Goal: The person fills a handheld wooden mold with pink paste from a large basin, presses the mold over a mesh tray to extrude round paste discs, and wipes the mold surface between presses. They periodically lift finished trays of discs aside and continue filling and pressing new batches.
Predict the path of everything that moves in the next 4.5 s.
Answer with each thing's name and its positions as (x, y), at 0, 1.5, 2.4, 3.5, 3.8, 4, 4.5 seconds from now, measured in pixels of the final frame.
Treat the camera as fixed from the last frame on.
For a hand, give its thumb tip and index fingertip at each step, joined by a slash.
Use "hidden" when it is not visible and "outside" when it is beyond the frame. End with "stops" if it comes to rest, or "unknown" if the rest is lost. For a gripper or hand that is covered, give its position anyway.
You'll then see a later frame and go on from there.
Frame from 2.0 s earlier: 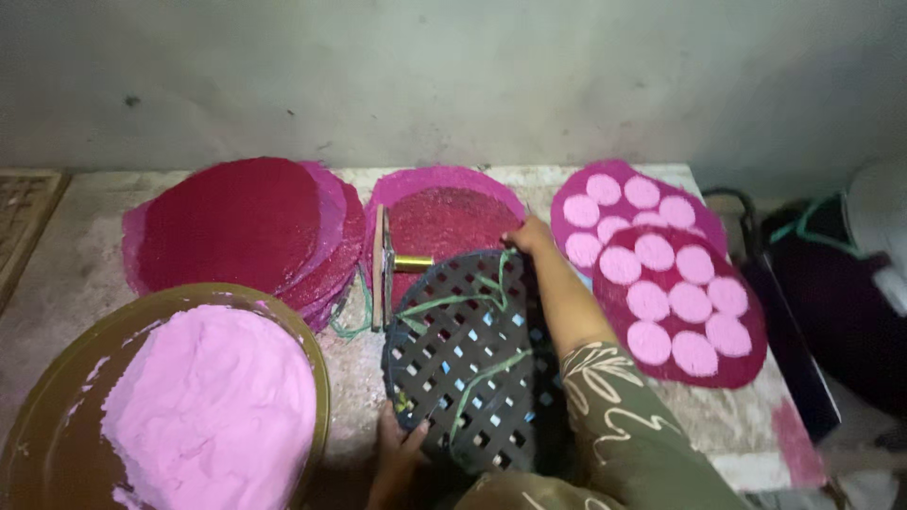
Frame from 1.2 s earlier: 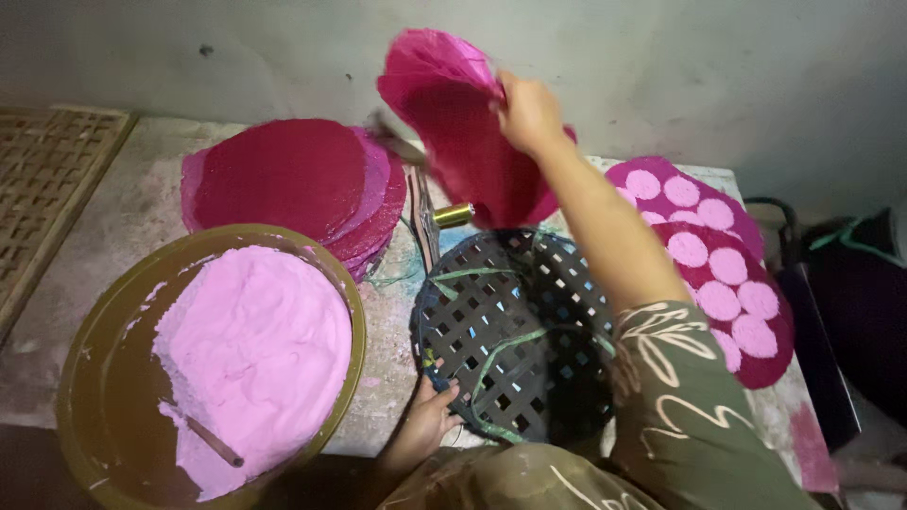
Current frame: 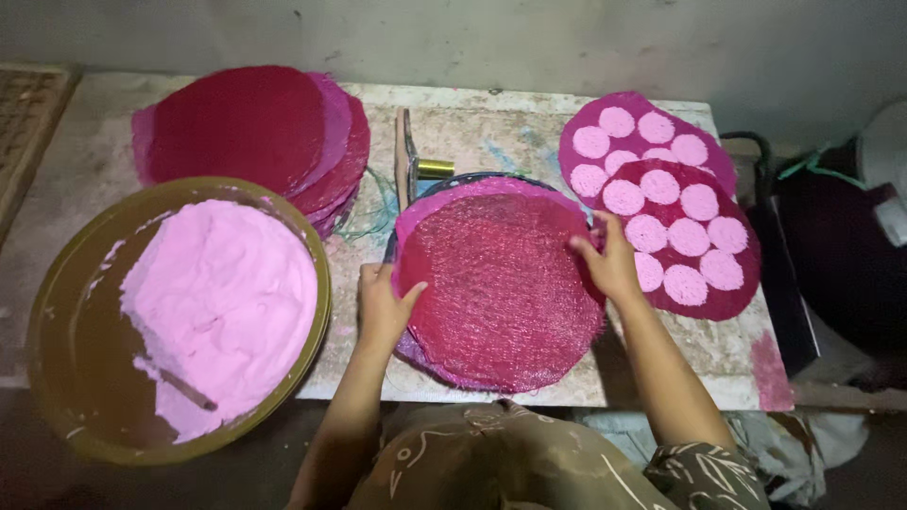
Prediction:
thin bunch of red and magenta mesh sheets: (499, 283) (507, 286) (519, 224) (496, 265) stops
wooden press mold with brass nozzle: (408, 167) (408, 167) (408, 167) (408, 167) (408, 167) (390, 158) (356, 159)
white plastic ring: hidden hidden hidden (389, 357) (402, 369) (373, 403) (377, 396)
left hand: (421, 284)/(394, 266) (433, 305)/(393, 261) (417, 295)/(401, 272) (387, 371)/(374, 359) (385, 376)/(376, 372) (357, 392)/(351, 394) (358, 392)/(356, 388)
right hand: (574, 242)/(595, 219) (591, 304)/(621, 270) (618, 269)/(611, 252) (593, 293)/(649, 270) (441, 199)/(454, 176) (383, 173)/(412, 147) (376, 156)/(399, 131)

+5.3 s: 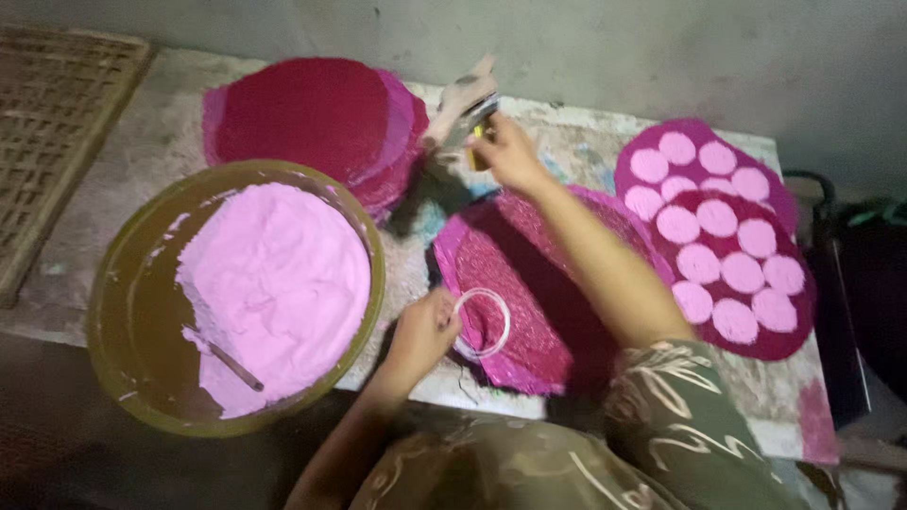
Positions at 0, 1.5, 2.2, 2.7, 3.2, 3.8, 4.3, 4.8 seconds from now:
wooden press mold with brass nozzle: (465, 111) outside (58, 352) (58, 342) (43, 348) (52, 347) (168, 328) (99, 319)
white plastic ring: (480, 322) (516, 293) stops
wooden paste spatula: (231, 364) (231, 364) (231, 364) (220, 315) (226, 309) (237, 295) (217, 328) (215, 307)
left hand: (456, 319)/(450, 311) outside/(379, 481) (185, 372)/(197, 370) (173, 334)/(172, 334) (161, 333)/(160, 328) (218, 326)/(135, 274) (253, 313)/(260, 312) (204, 297)/(198, 276)
right hand: (462, 135)/(470, 109) (424, 504)/(437, 444) (209, 252)/(172, 214) (247, 326)/(259, 314) (232, 323)/(224, 310) (276, 284)/(249, 290) (248, 331)/(214, 311) (252, 318)/(234, 300)

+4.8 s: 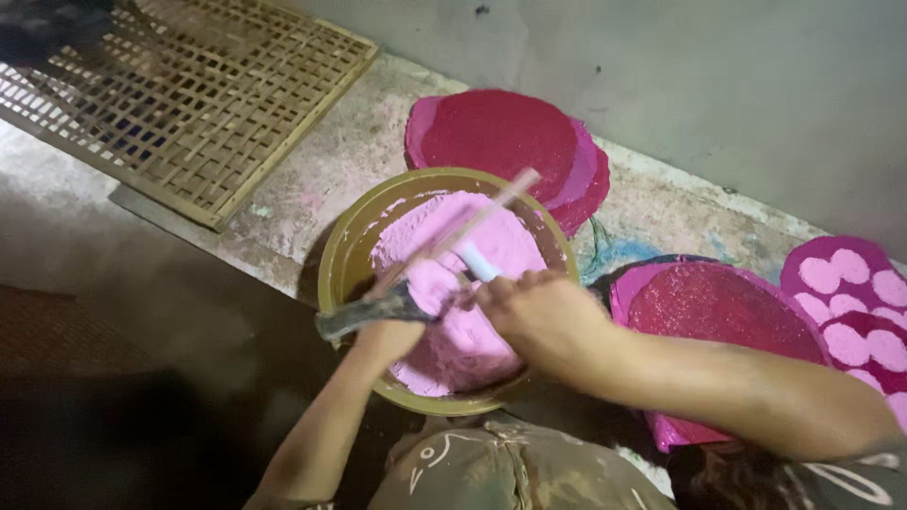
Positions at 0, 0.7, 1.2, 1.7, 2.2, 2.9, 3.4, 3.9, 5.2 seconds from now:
wooden press mold with brass nozzle: (422, 280) (398, 274) (402, 266) (434, 279) (390, 236) (302, 201) (569, 354) (761, 460) (800, 424)
wooden paste spatula: (468, 295) (477, 285) (486, 281) (462, 287) (448, 290) (420, 319) (394, 354) stops
left hand: (438, 281)/(433, 259) (425, 288)/(426, 272) (425, 277)/(408, 230) (441, 292)/(447, 241) (399, 245)/(376, 208) (338, 234)/(333, 220) (547, 401)/(560, 377) (716, 485)/(726, 434) (707, 324)/(764, 294)
right hand: (507, 315)/(493, 294) (532, 307)/(506, 264) (556, 304)/(528, 268) (478, 302)/(469, 282) (470, 309)/(450, 274) (448, 345)/(431, 326) (694, 330)/(674, 252) outside/(879, 469) (868, 475)/(762, 486)

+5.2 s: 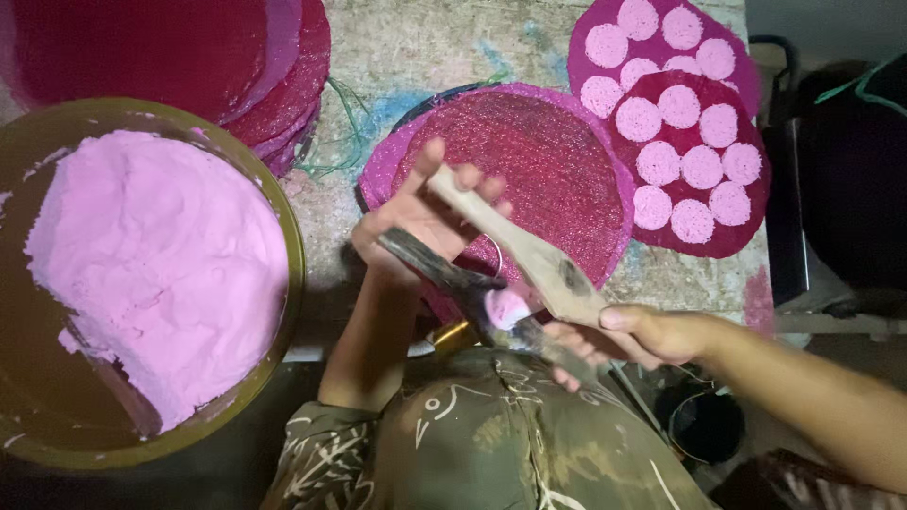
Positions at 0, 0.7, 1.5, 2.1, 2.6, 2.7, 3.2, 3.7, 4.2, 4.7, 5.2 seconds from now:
wooden press mold with brass nozzle: (527, 290) (498, 234) (481, 227) (488, 223) (492, 227) (523, 239) (677, 232) (672, 236) (642, 237) (511, 213) (484, 212)
white plastic ring: (482, 256) (482, 256) (482, 256) (482, 256) (482, 256) (482, 256) (467, 227) (457, 214) (466, 231) stops
left hand: (381, 231)/(429, 162) (371, 162)/(380, 158) (362, 135)/(379, 144) (375, 140)/(391, 145) (369, 142)/(398, 133) (442, 223)/(442, 191) (468, 276)/(450, 190) (403, 246)/(374, 204) (469, 264)/(471, 247) (363, 131)/(404, 139) (355, 148)/(383, 165)
right hand: (602, 307)/(542, 337) (550, 248)/(560, 298) (519, 251)/(522, 261) (536, 244)/(543, 272) (549, 263)/(522, 229) (595, 289)/(551, 242) (709, 311)/(650, 246) (697, 313)/(635, 256) (674, 307)/(613, 276) (553, 228)/(565, 278) (515, 225)/(535, 240)

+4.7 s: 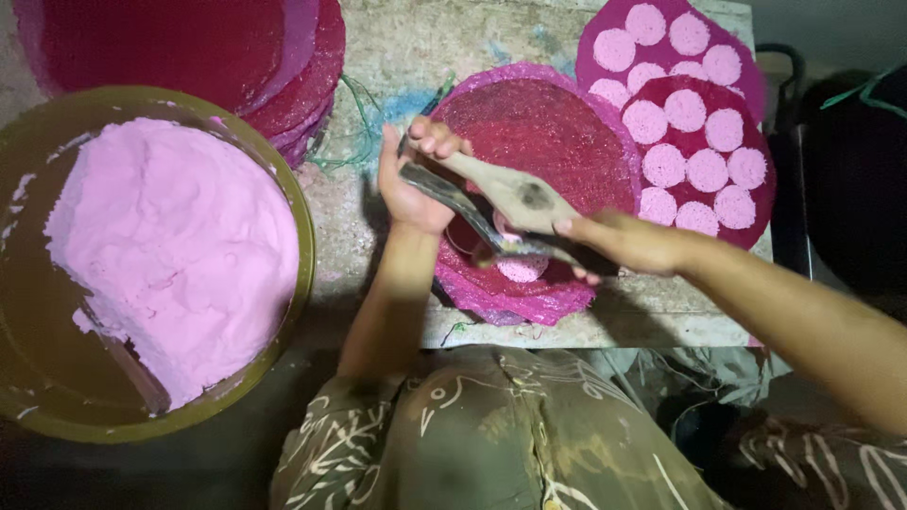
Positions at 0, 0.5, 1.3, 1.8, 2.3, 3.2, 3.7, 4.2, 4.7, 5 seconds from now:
wooden press mold with brass nozzle: (517, 205) (491, 205) (495, 194) (478, 182) (592, 196) (658, 217) (551, 404) (385, 406) (93, 341) outside
white plastic ring: (472, 231) (472, 231) (472, 231) (472, 231) (474, 225) (467, 172) (461, 151) stops
left hand: (375, 122)/(415, 131) (366, 140)/(393, 158) (385, 129)/(406, 147) (356, 105)/(390, 125) (451, 250)/(463, 216) (479, 214)/(460, 114) (563, 372)/(575, 366) (302, 400)/(312, 387) (137, 368)/(137, 355) (54, 378)/(52, 369)
right hand: (559, 221)/(569, 272) (521, 217)/(541, 235) (525, 211)/(554, 229) (511, 204)/(521, 198) (637, 258)/(590, 243) (676, 284)/(629, 261) (632, 400)/(633, 334) (584, 438)/(570, 385) (157, 261)/(77, 223) (162, 363)/(177, 348)

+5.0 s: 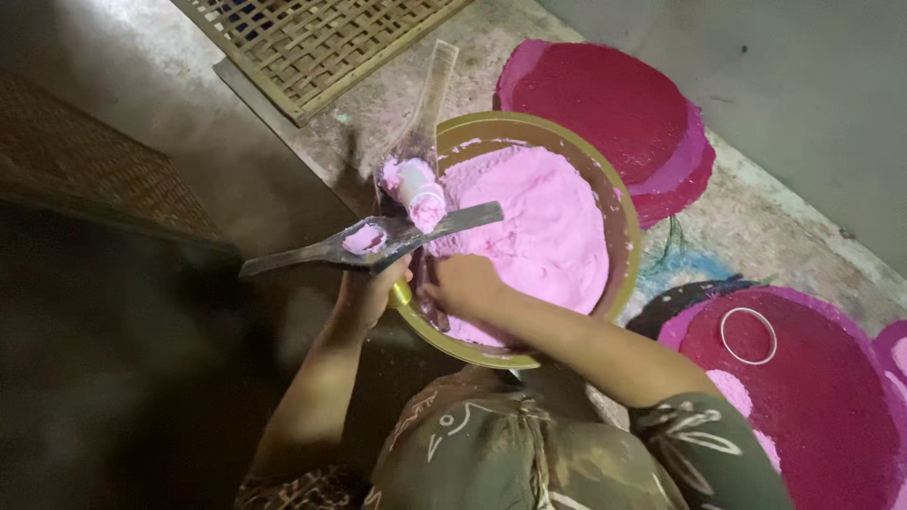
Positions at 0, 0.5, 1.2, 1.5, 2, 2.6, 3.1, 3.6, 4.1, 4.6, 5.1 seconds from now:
wooden press mold with brass nozzle: (390, 227) (381, 215) (480, 183) (518, 182) (503, 223) (522, 263) (493, 205) (497, 202) (500, 271) (487, 255) (435, 195)
wooden paste spatula: (431, 295) (549, 224) (568, 242) (570, 237) (654, 247) (551, 297) (539, 257) (537, 267) (547, 297) (535, 292) (504, 267)
left hand: (406, 258)/(406, 251) (393, 256)/(399, 248) (496, 230)/(501, 223) (537, 233)/(536, 230) (518, 251)/(515, 178) (520, 284)/(550, 230) (505, 216)/(508, 192) (515, 214)/(481, 144) (518, 291)/(529, 230) (484, 274)/(505, 242) (442, 252)/(457, 256)
right hand: (435, 296)/(442, 293) (592, 233)/(577, 226) (583, 272)/(582, 239) (576, 265)/(583, 235) (688, 297)/(667, 276) (569, 311)/(563, 286) (568, 288)/(557, 241) (568, 295)/(560, 259) (547, 317)/(552, 301) (532, 294)/(539, 275) (556, 224)/(563, 160)

